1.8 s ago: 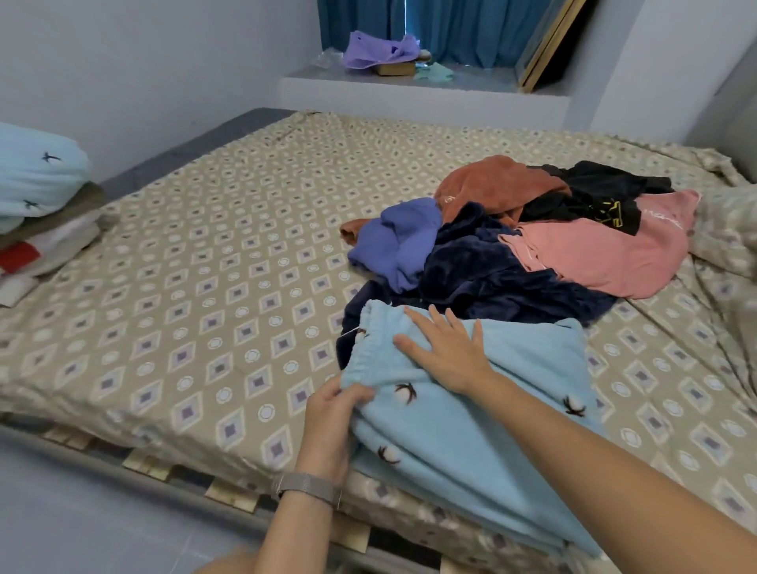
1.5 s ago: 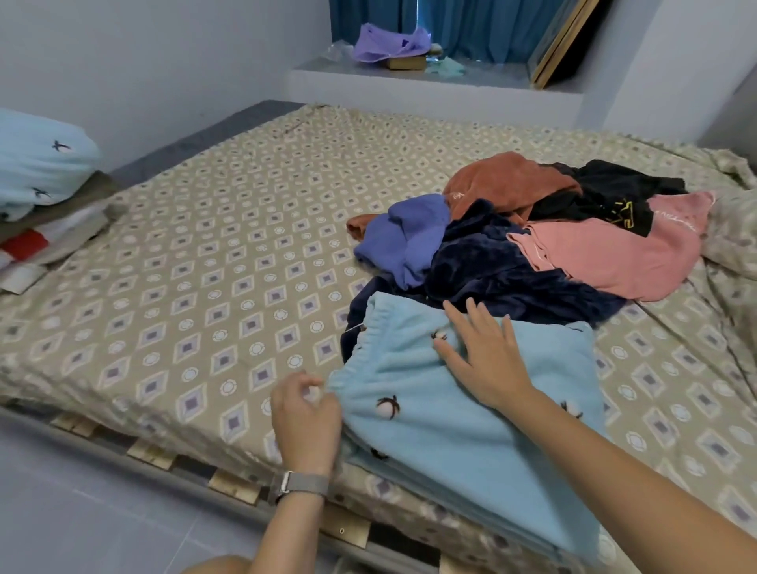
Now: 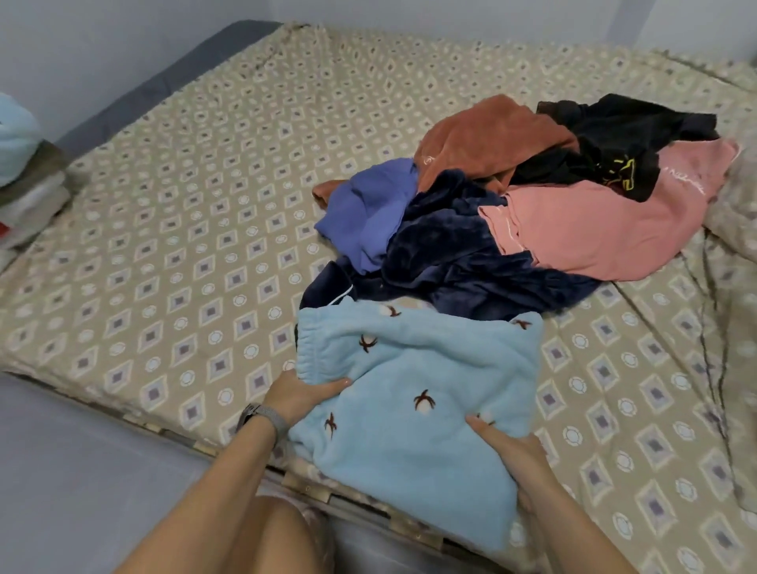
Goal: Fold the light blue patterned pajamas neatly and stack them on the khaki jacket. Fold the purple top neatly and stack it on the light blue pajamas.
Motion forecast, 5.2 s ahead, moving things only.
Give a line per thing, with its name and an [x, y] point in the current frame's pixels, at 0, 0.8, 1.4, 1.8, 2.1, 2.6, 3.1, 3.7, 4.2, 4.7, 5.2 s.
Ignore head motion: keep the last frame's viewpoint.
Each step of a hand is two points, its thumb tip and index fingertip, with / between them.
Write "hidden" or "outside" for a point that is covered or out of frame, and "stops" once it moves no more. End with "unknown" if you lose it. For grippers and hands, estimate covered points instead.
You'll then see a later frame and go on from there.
light blue patterned pajama pants: [420, 408] outside [9, 220] [72, 238] [85, 255] [99, 244] stops
purple embroidered top: [369, 213] [369, 213] [369, 213] [369, 213] [369, 213] [369, 213] [369, 213] [328, 218] [242, 175] [218, 236] [592, 174]
left hand: [354, 378]/[339, 372] outside outside outside/[6, 279] outside/[16, 294] outside [251, 245]/[256, 236] [279, 198]/[312, 237] [133, 85]/[170, 94] [142, 204]/[220, 211] [467, 24]/[430, 32]
right hand: [463, 424]/[475, 416] outside outside/[59, 162] [62, 179]/[88, 175] [83, 196]/[113, 194] [126, 181]/[147, 172] [368, 236]/[404, 220] [273, 247]/[268, 245] outside/[218, 26] unknown

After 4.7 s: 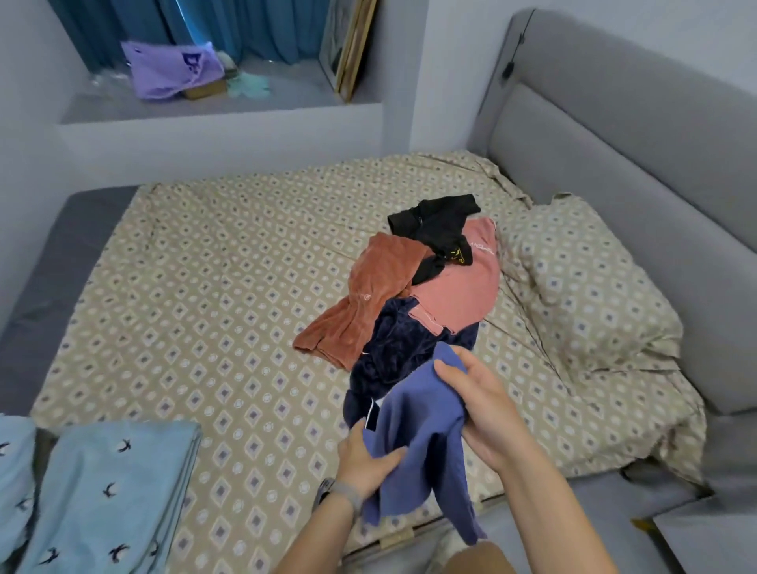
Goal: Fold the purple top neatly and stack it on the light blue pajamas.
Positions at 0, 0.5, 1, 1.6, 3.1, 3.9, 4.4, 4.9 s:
purple embroidered top: [423, 438] [501, 360] [541, 360] [506, 342] [476, 404] [493, 414] [487, 406] [471, 403]
left hand: [411, 445]/[374, 421] [474, 347]/[473, 359] [574, 300]/[568, 303] [515, 302]/[507, 312] [476, 490]/[461, 485] [508, 508]/[477, 501] [465, 469]/[460, 462] [445, 465]/[454, 460]
right hand: [432, 361]/[429, 363] [571, 310]/[570, 307] [577, 302]/[568, 305] [577, 280]/[585, 281] [577, 446]/[564, 449] [579, 416]/[575, 423] [582, 402]/[580, 405] [560, 394]/[554, 392]

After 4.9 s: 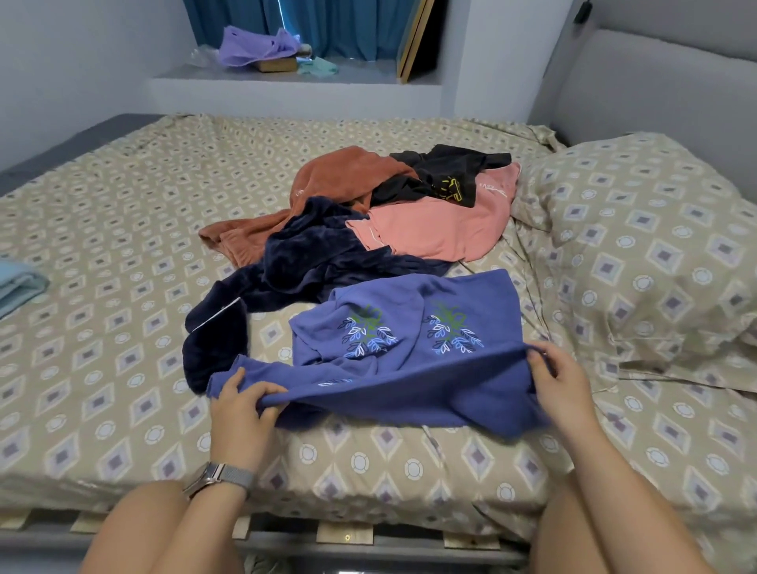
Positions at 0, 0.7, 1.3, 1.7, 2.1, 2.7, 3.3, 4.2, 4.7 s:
purple embroidered top: [396, 361] [404, 370] [416, 385] [422, 396] [420, 372] [419, 413] [425, 408] [402, 390] [409, 383]
left hand: [278, 402]/[288, 395] [258, 352]/[275, 370] [433, 515]/[426, 508] [439, 537]/[422, 527] [310, 388]/[317, 408] [285, 541]/[288, 553] [341, 477]/[297, 484] [476, 447]/[467, 468] [506, 476]/[496, 469]
right hand: [528, 354]/[517, 348] [546, 354]/[536, 359] [607, 371]/[612, 373] [614, 395]/[602, 399] [653, 382]/[645, 384] [588, 560]/[586, 543] [598, 524]/[598, 519] [517, 466]/[517, 479] [557, 443]/[552, 440]

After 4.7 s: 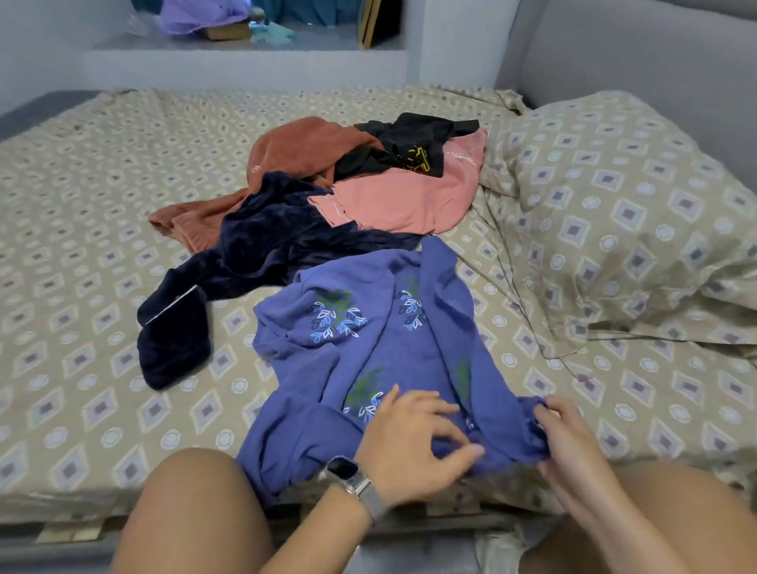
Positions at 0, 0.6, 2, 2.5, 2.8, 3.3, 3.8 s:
purple embroidered top: [378, 361] [382, 361] [424, 326] [393, 225] [367, 196] outside [423, 124]
left hand: [478, 446]/[469, 439] [277, 324]/[241, 319] [292, 279]/[287, 282] outside [168, 10]/[164, 29] outside [234, 123]/[254, 91]
right hand: [528, 407]/[524, 405] [287, 454]/[301, 382] [500, 285]/[487, 293] [576, 25]/[578, 41] [536, 50]/[582, 38] outside [561, 139]/[541, 132]

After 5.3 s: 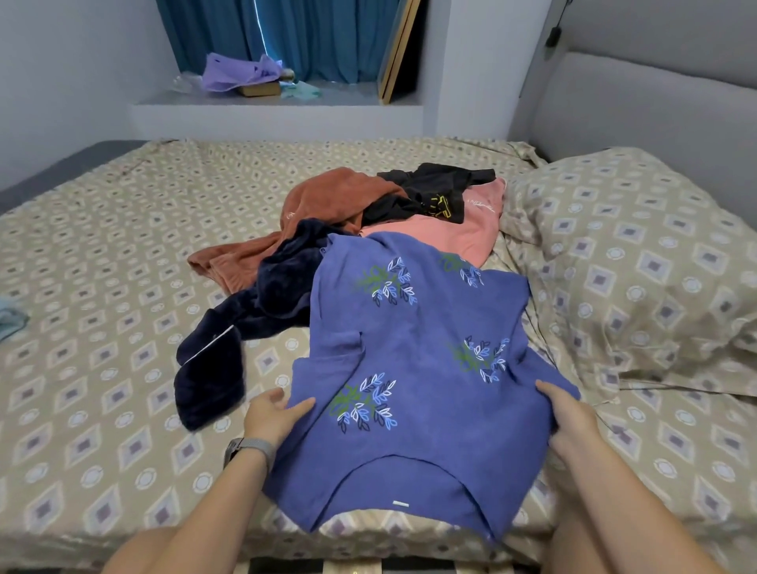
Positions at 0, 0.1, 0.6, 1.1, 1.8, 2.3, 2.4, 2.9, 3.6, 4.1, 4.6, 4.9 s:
purple embroidered top: [420, 373] [420, 375] [362, 363] [357, 358] [335, 351] [345, 352] [347, 352] [337, 352] [340, 357] [334, 351] [339, 365] [348, 367]
left hand: [314, 399]/[291, 394] [313, 387]/[307, 399] [257, 414]/[264, 395] [272, 370]/[257, 382] [223, 355]/[244, 359] [229, 365]/[235, 351] [222, 361]/[229, 349] [252, 355]/[250, 353] [201, 388]/[217, 383] [204, 376]/[205, 383] [272, 404]/[205, 387] [296, 445]/[281, 458]
right hand: [529, 386]/[538, 391] [529, 377]/[529, 375] [332, 367]/[318, 336] [307, 405]/[295, 381] [241, 355]/[239, 373] [297, 362]/[295, 327] [295, 364]/[311, 346] [267, 343]/[295, 353] [281, 339]/[274, 335] [298, 324]/[287, 309] [361, 433]/[404, 425] [380, 462]/[404, 479]

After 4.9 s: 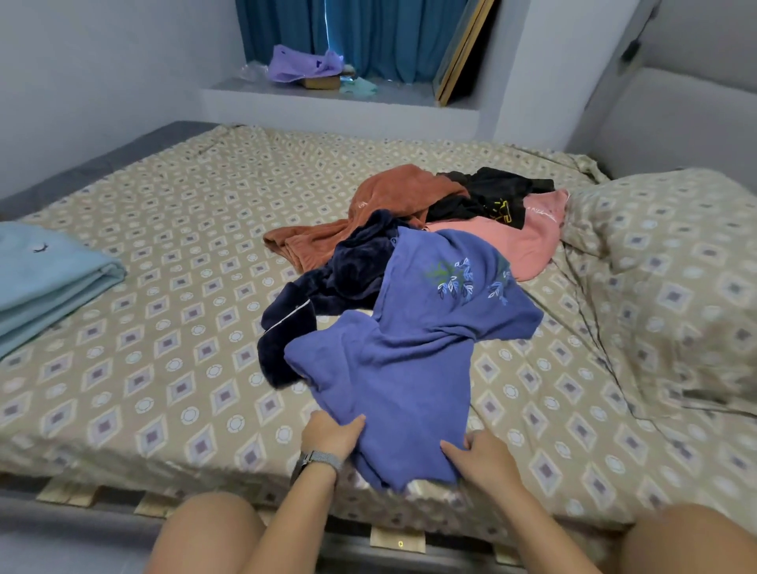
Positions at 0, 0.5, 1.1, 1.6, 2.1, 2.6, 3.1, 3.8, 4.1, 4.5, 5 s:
purple embroidered top: [420, 349] [430, 368] [435, 349] [443, 329] [427, 342] [422, 362] [426, 373] [438, 370] [441, 373] [454, 388] [501, 488]
left hand: [370, 413]/[352, 424] [371, 458]/[366, 456] [429, 358]/[420, 351] [432, 323]/[420, 328] [378, 317]/[375, 323] [336, 367]/[301, 367] [335, 376]/[329, 380] [386, 433]/[357, 452] [391, 443]/[384, 471] [396, 487]/[398, 492] outside
right hand: [443, 441]/[468, 458] [480, 499]/[489, 508] [498, 350]/[510, 319] [504, 237]/[485, 231] [423, 241]/[416, 228] [468, 400]/[480, 388] [457, 435]/[464, 420] [460, 433]/[483, 457] [456, 492]/[456, 492] [505, 487]/[500, 478] outside

